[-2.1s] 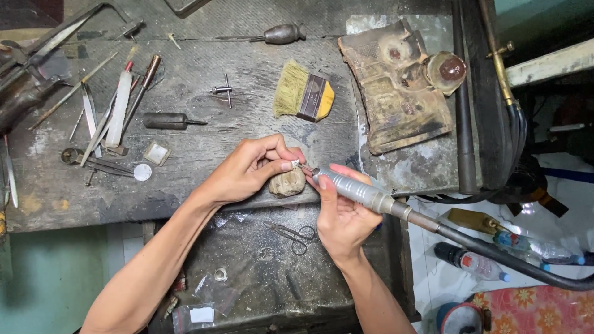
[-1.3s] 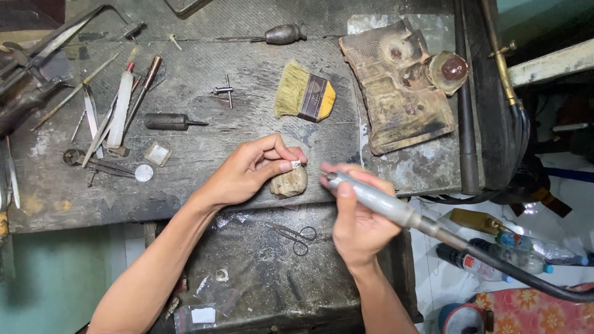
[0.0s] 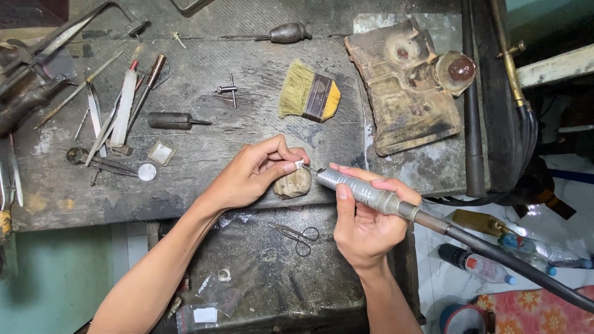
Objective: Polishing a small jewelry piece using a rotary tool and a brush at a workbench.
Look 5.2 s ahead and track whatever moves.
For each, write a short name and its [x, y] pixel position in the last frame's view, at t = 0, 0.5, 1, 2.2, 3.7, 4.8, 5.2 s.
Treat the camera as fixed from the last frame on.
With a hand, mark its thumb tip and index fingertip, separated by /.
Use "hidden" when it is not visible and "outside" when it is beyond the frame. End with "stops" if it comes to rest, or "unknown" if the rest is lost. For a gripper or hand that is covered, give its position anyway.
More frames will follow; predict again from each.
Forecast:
silver flex-shaft rotary tool handpiece: [362, 192] [358, 185] [357, 186] [375, 189] [355, 190] [374, 195] [363, 195]
right hand: [342, 187]/[375, 186] [328, 180]/[363, 173] [324, 180]/[353, 170] [355, 185]/[375, 177] [327, 184]/[350, 176] [340, 187]/[365, 176] [331, 187]/[357, 178]

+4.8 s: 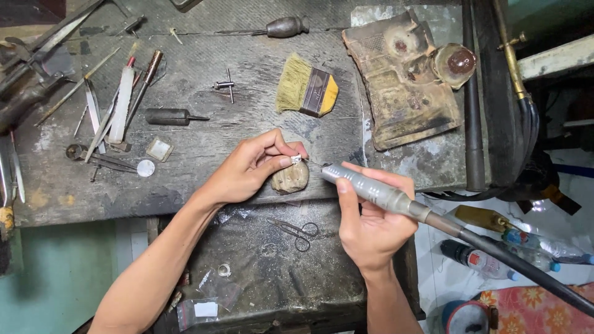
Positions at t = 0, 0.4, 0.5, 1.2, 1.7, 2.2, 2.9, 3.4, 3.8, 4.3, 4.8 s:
silver flex-shaft rotary tool handpiece: [369, 189] [359, 189] [357, 188] [349, 187] [348, 190] [373, 192] [387, 184] stops
small silver ring: [296, 159] [297, 159] [296, 159] [296, 159] [296, 161] [295, 158] [285, 143] [285, 147] [286, 147] [274, 150] [274, 152]
left hand: [290, 161]/[293, 158] [291, 160]/[293, 157] [291, 160]/[293, 156] [291, 161]/[293, 160] [291, 160]/[293, 160] [291, 159]/[294, 156] [280, 147]/[287, 137] [279, 144]/[286, 137] [285, 156]/[289, 137] [274, 157]/[280, 135] [203, 162]/[214, 143]
right hand: [335, 181]/[361, 170] [327, 181]/[353, 172] [327, 180]/[352, 172] [315, 179]/[340, 171] [314, 180]/[337, 172] [341, 182]/[370, 174] [369, 180]/[410, 178] [365, 180]/[404, 176] stops

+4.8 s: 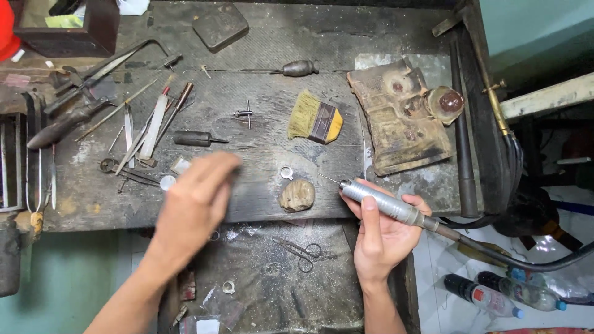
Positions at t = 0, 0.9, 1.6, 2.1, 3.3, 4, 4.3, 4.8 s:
silver flex-shaft rotary tool handpiece: [383, 203] [351, 211] [371, 200] [369, 208] [358, 213] [355, 214] [356, 211] [376, 211]
small silver ring: [287, 173] [287, 173] [287, 173] [305, 178] stops
white wax stick: [154, 127] [284, 180] [145, 129] stops
left hand: [225, 177]/[237, 161] [278, 210]/[276, 195] [243, 161]/[239, 138] [301, 179]/[309, 173] [306, 183]/[302, 185] [307, 183]/[305, 186] [309, 184]/[305, 186] [302, 181]/[307, 178]
right hand: [367, 201]/[401, 197] [334, 214]/[364, 203] [361, 200]/[375, 190] [354, 203]/[384, 203] [338, 200]/[370, 204] [324, 198]/[342, 194] [324, 198]/[338, 191] [351, 201]/[384, 198]

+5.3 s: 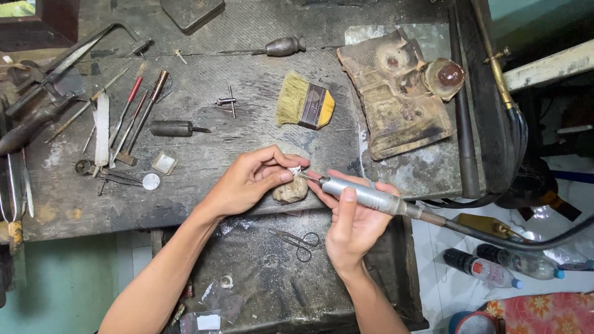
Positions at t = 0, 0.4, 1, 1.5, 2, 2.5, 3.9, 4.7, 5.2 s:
silver flex-shaft rotary tool handpiece: [366, 197] [362, 197] [360, 196] [363, 198] [365, 199] [363, 199] [360, 199] [357, 200] [350, 199]
small silver ring: [295, 171] [296, 170] [296, 170] [295, 169] [284, 156] [279, 156] [294, 170] stops
left hand: [292, 177]/[298, 171] [294, 176]/[294, 174] [294, 176]/[293, 174] [290, 176]/[299, 167] [278, 156]/[282, 149] [271, 150]/[276, 146] [289, 176]/[293, 168] stops
right hand: [350, 190]/[377, 184] [341, 188]/[370, 185] [342, 188]/[370, 183] [345, 190]/[375, 187] [346, 191]/[377, 188] [344, 192]/[374, 188] [348, 193]/[379, 193] [342, 189]/[377, 191] [333, 186]/[371, 191]

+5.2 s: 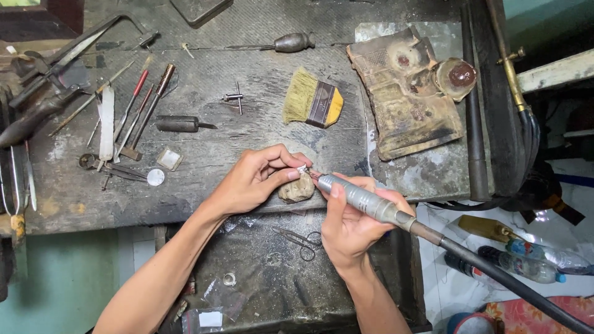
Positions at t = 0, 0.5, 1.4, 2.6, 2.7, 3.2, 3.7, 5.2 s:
silver flex-shaft rotary tool handpiece: [359, 199] [357, 194] [364, 196] [364, 197] [364, 197] [399, 199] [383, 193] [363, 195]
right hand: [341, 185]/[381, 191] [331, 182]/[347, 173] [331, 182]/[341, 171] [323, 182]/[335, 172] [323, 182]/[335, 172] [365, 185]/[404, 179] [368, 189]/[395, 186] [331, 185]/[352, 178]

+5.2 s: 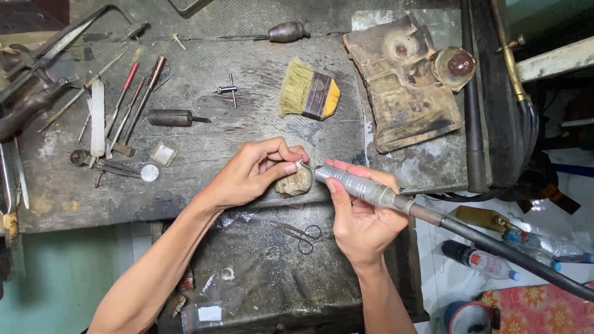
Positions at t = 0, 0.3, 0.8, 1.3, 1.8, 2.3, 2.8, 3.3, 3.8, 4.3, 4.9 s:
silver flex-shaft rotary tool handpiece: [358, 187] [360, 188] [360, 189] [357, 186] [357, 187] [359, 186] [393, 195] [396, 201] [383, 201] [350, 206] [334, 213]
small silver ring: [299, 163] [299, 162] [298, 162] [299, 163] [299, 164] [300, 163] [297, 162] [266, 166] stops
white wax stick: [97, 118] [97, 118] [97, 118] [97, 118] [97, 118] [97, 118] [97, 118] [97, 118] [97, 118] [150, 125] [255, 172]
left hand: [295, 167]/[295, 167] [294, 167]/[295, 166] [294, 167]/[296, 166] [294, 167]/[298, 165] [295, 167]/[298, 165] [296, 167]/[298, 165] [291, 168]/[297, 159] [265, 203]/[270, 192] [238, 205]/[237, 193] [150, 163]/[148, 157] [235, 206]/[237, 194]
right hand: [326, 178]/[347, 171] [331, 178]/[352, 171] [332, 179]/[355, 174] [325, 178]/[346, 168] [323, 177]/[343, 167] [323, 176]/[341, 168] [358, 182]/[378, 172] [368, 191]/[388, 183] [357, 194]/[379, 186] [326, 209]/[348, 194] [316, 216]/[334, 202]

